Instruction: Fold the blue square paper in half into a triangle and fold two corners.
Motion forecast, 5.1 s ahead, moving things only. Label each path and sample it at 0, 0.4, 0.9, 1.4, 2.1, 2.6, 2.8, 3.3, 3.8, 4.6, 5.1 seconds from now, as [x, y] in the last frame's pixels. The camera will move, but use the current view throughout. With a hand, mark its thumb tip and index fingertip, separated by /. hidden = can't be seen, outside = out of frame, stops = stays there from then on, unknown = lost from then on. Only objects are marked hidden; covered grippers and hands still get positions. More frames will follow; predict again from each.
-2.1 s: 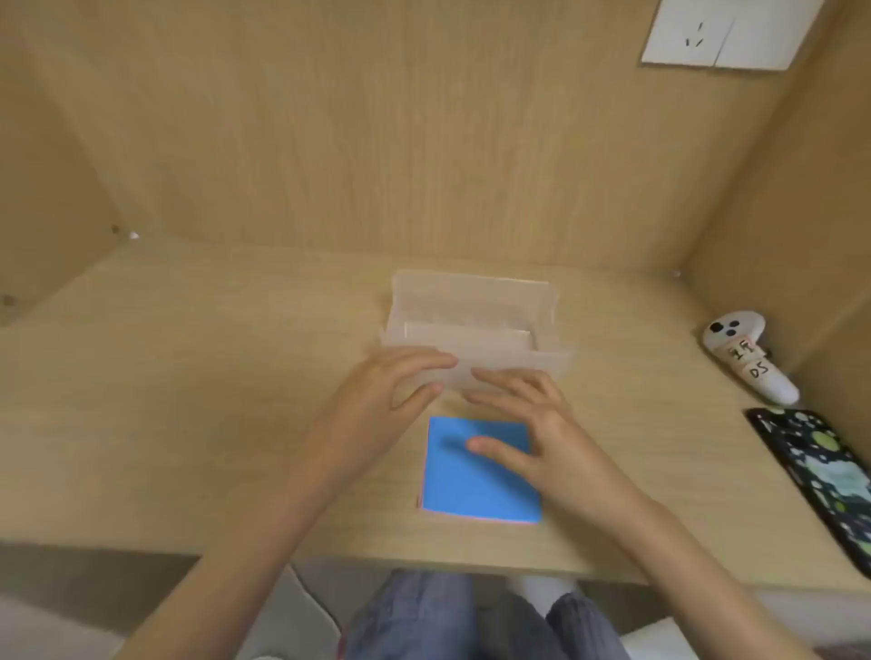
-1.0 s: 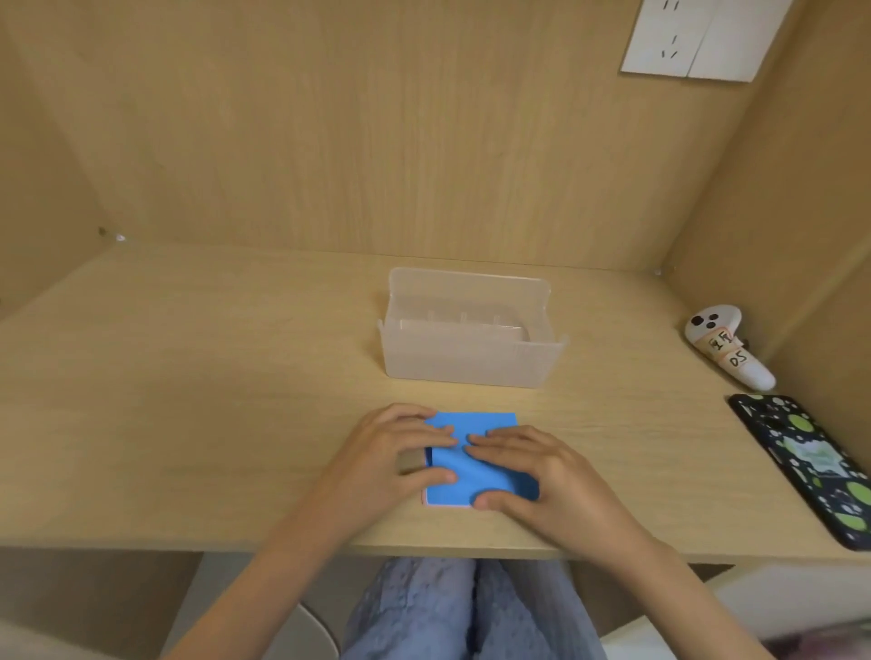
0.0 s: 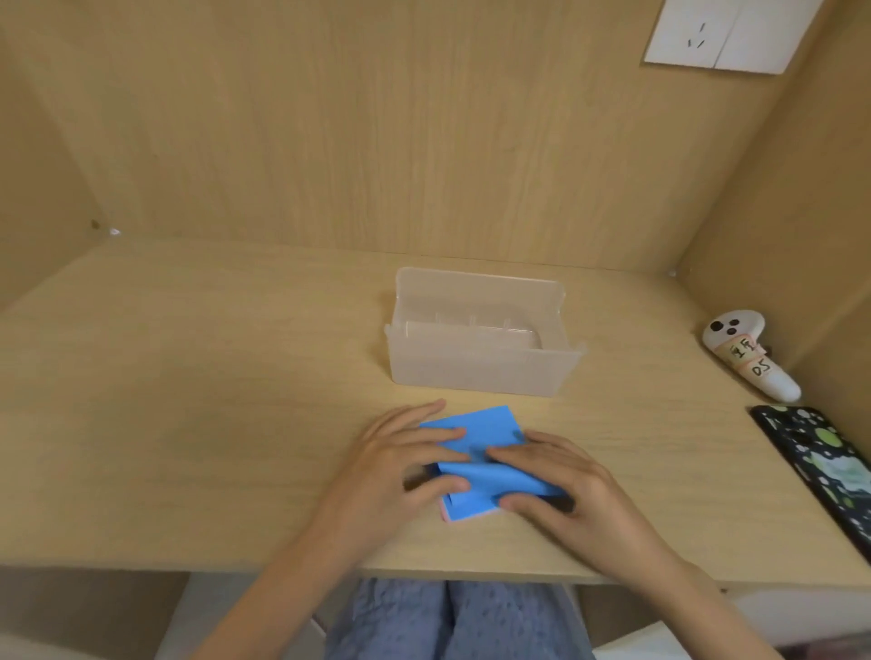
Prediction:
blue square paper: [482, 452] [492, 394] [490, 302] [495, 290] [517, 247] [516, 270] stops
blue square paper: [471, 502] [471, 465] stops
left hand: [473, 472]/[471, 453] [463, 398]/[464, 366] [482, 291]/[480, 260] [481, 278]/[489, 264] [508, 256]/[512, 247] [501, 268]/[516, 267] [499, 268]/[514, 267] [498, 268]/[513, 268] [499, 268]/[512, 271] [502, 268]/[513, 273] [508, 271]/[516, 270]
right hand: [500, 487]/[489, 439] [511, 390]/[501, 366] [513, 280]/[511, 241] [502, 325]/[495, 299] [529, 249]/[539, 233] [532, 249]/[534, 257] stops

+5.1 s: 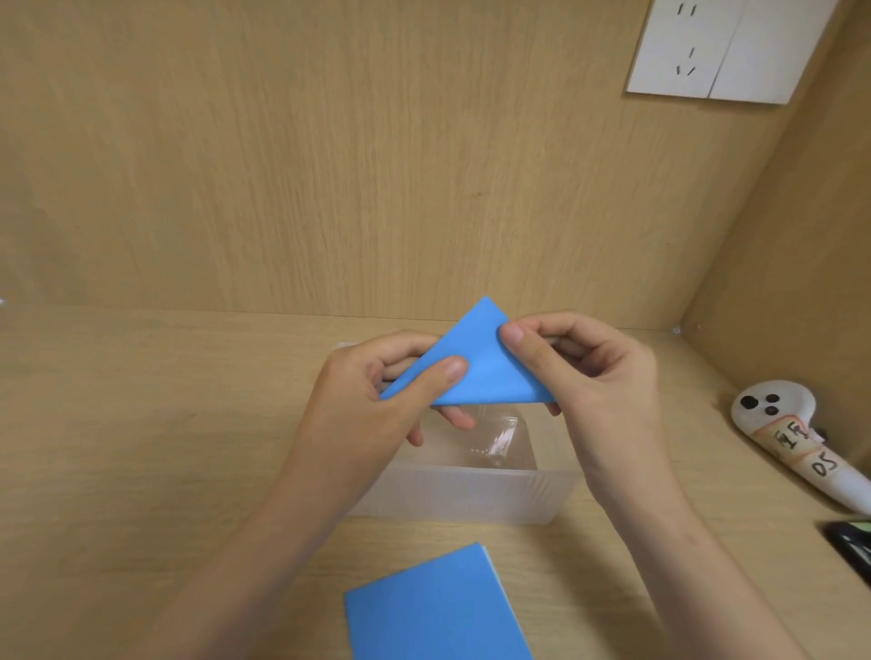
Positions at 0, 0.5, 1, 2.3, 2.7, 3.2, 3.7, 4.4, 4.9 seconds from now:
blue square paper: [480, 363] [451, 409] [450, 408] [448, 351] [440, 349] [422, 383] [390, 360] [370, 354] [374, 355]
left hand: [469, 360]/[480, 360] [453, 344]/[458, 340] [457, 349]/[457, 337] [403, 323]/[421, 323] [398, 315]/[409, 327] [472, 363]/[442, 282] [428, 337]/[378, 256] [403, 312]/[355, 257] [412, 317]/[364, 268]
right hand: [505, 327]/[504, 341] [470, 364]/[474, 374] [466, 361]/[478, 374] [459, 359]/[467, 400] [468, 356]/[463, 379] [445, 382]/[442, 398] [418, 418]/[423, 433] [418, 446]/[418, 468] [444, 421]/[444, 435]

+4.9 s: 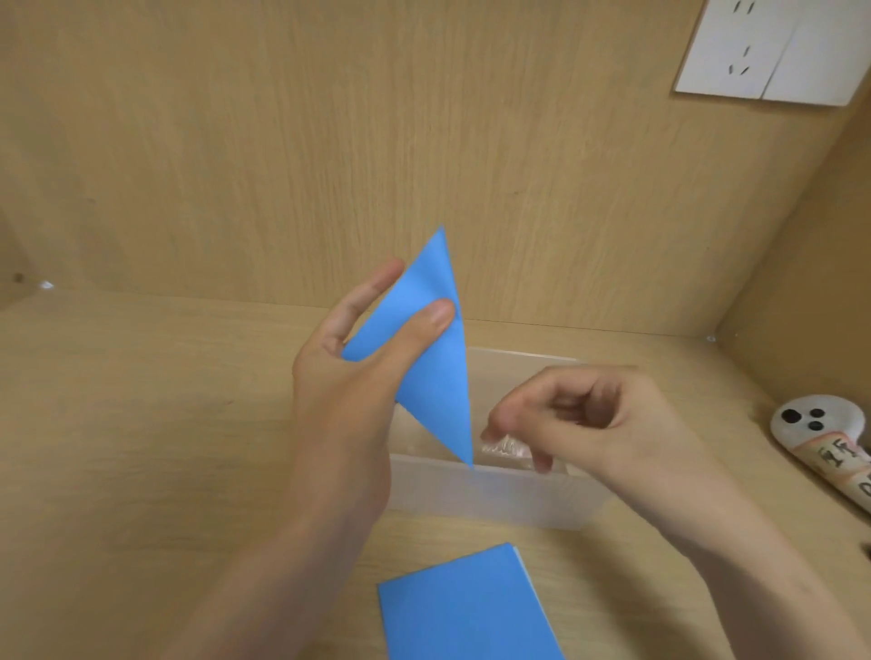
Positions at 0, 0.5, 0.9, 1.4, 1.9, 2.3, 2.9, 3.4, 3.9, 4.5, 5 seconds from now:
blue square paper: [422, 351] [476, 391] [493, 376] [492, 370] [496, 373] [497, 379] [502, 383] [492, 376] [504, 383] [492, 349] [532, 320]
left hand: [464, 315]/[413, 264] [524, 366]/[494, 306] [506, 352]/[498, 311] [537, 374]/[494, 304] [538, 409]/[492, 316] [540, 418]/[512, 329] [534, 419]/[519, 339] [530, 408]/[495, 319] [488, 347]/[514, 366] [447, 320]/[489, 323] [478, 350]/[513, 337]
right hand: [489, 420]/[489, 434] [495, 406]/[511, 424] [501, 388]/[527, 409] [520, 386]/[536, 396] [528, 391]/[548, 392] [555, 368]/[582, 382] [590, 343]/[625, 355] [579, 333]/[560, 361] [540, 369]/[551, 380] [504, 398]/[495, 355] [551, 351]/[539, 355]

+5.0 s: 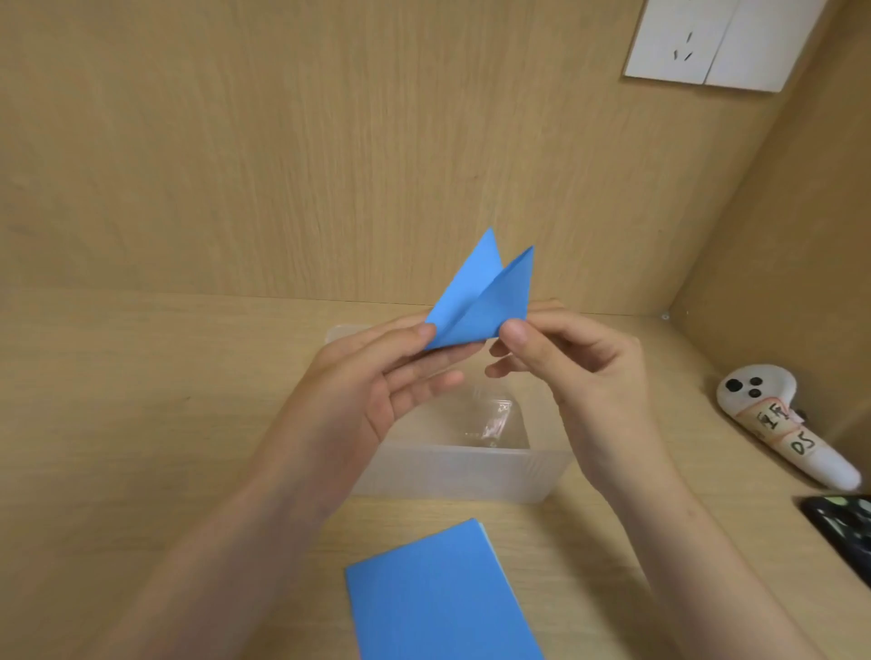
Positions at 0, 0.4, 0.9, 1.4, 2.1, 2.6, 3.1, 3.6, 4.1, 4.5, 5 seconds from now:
blue square paper: [486, 301] [472, 335] [457, 368] [459, 373] [467, 359] [464, 350] [476, 353] [463, 381] [465, 381] [453, 403] [443, 391]
left hand: [435, 332]/[468, 318] [440, 310]/[479, 303] [433, 319]/[457, 302] [449, 323]/[462, 301] [433, 309]/[455, 294] [418, 309]/[445, 295] [442, 312]/[458, 307] [467, 342]/[470, 347] [465, 342]/[464, 347] [463, 342]/[467, 355] [452, 327]/[452, 343]
right hand: [505, 331]/[494, 335] [501, 338]/[491, 338] [481, 364]/[477, 344] [479, 364]/[477, 344] [494, 339]/[486, 347] [502, 332]/[493, 338] [507, 330]/[502, 338] [483, 357]/[477, 361] [480, 350]/[481, 354] [454, 365]/[458, 370] [462, 373]/[463, 387]

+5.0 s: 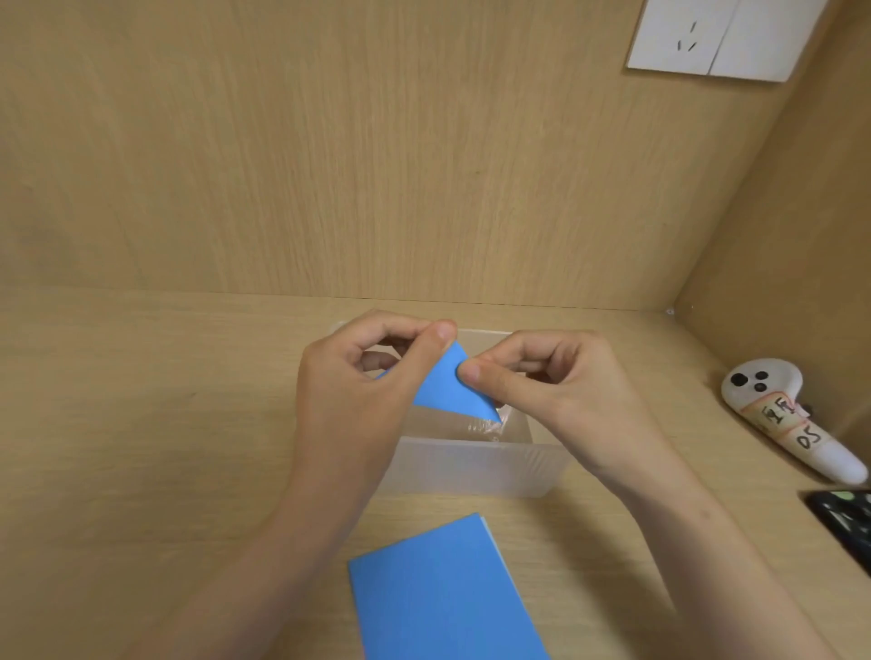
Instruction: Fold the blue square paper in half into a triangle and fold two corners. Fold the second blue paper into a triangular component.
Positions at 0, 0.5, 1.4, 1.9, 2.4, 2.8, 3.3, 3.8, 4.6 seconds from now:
blue square paper: [444, 385] [361, 315] [425, 378] [417, 423] [427, 421] [416, 421] [427, 409] [423, 373] [423, 373]
blue square paper: [444, 596] [444, 596] [444, 596] [444, 596] [444, 596] [444, 596] [444, 596] [448, 610] [448, 547]
translucent plastic box: [449, 415] [449, 415] [437, 331] [448, 303] stops
left hand: [452, 321]/[453, 337] [345, 259]/[354, 275] [424, 326]/[426, 342] [430, 377]/[427, 392] [430, 375]/[432, 379] [424, 379]/[425, 385] [374, 373]/[383, 363] [448, 567]/[468, 476] [438, 500]/[438, 469]
right hand: [462, 367]/[464, 382] [481, 390]/[492, 410] [410, 425]/[392, 407] [463, 353]/[453, 351] [434, 398]/[438, 404] [448, 423]/[455, 434] [463, 410]/[465, 422] [499, 379]/[494, 364] [445, 439]/[438, 445]

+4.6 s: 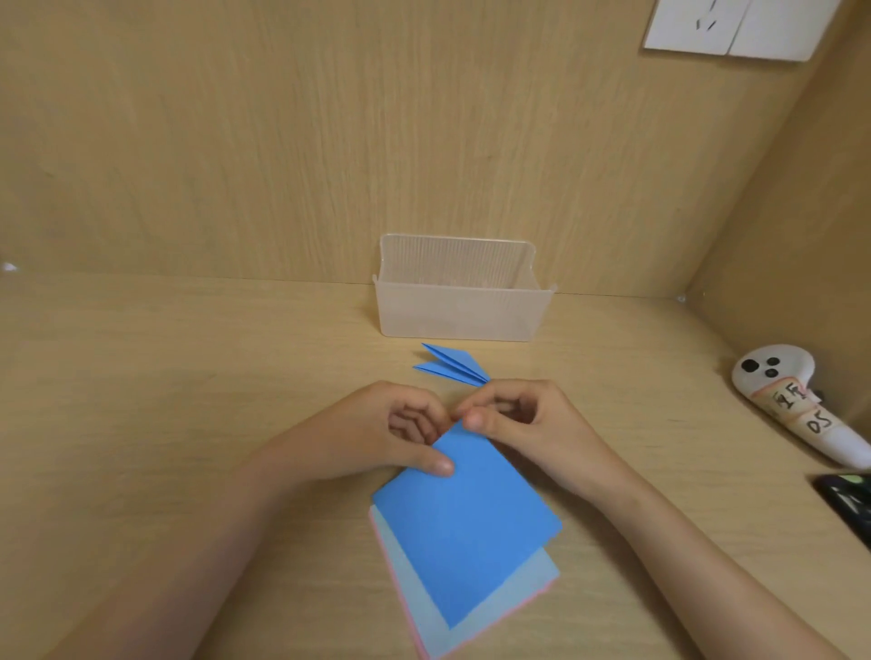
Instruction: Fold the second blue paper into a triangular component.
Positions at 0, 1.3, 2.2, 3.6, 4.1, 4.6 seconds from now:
blue square paper: [463, 520] [455, 393] [471, 402] stops
left hand: [451, 478]/[451, 448] [440, 383]/[461, 380] [457, 388]/[473, 389] [474, 427]/[470, 398] [471, 421]/[470, 408] [472, 420]/[473, 409]
right hand: [459, 418]/[451, 424] [471, 396]/[481, 398] [481, 375]/[485, 382] stops

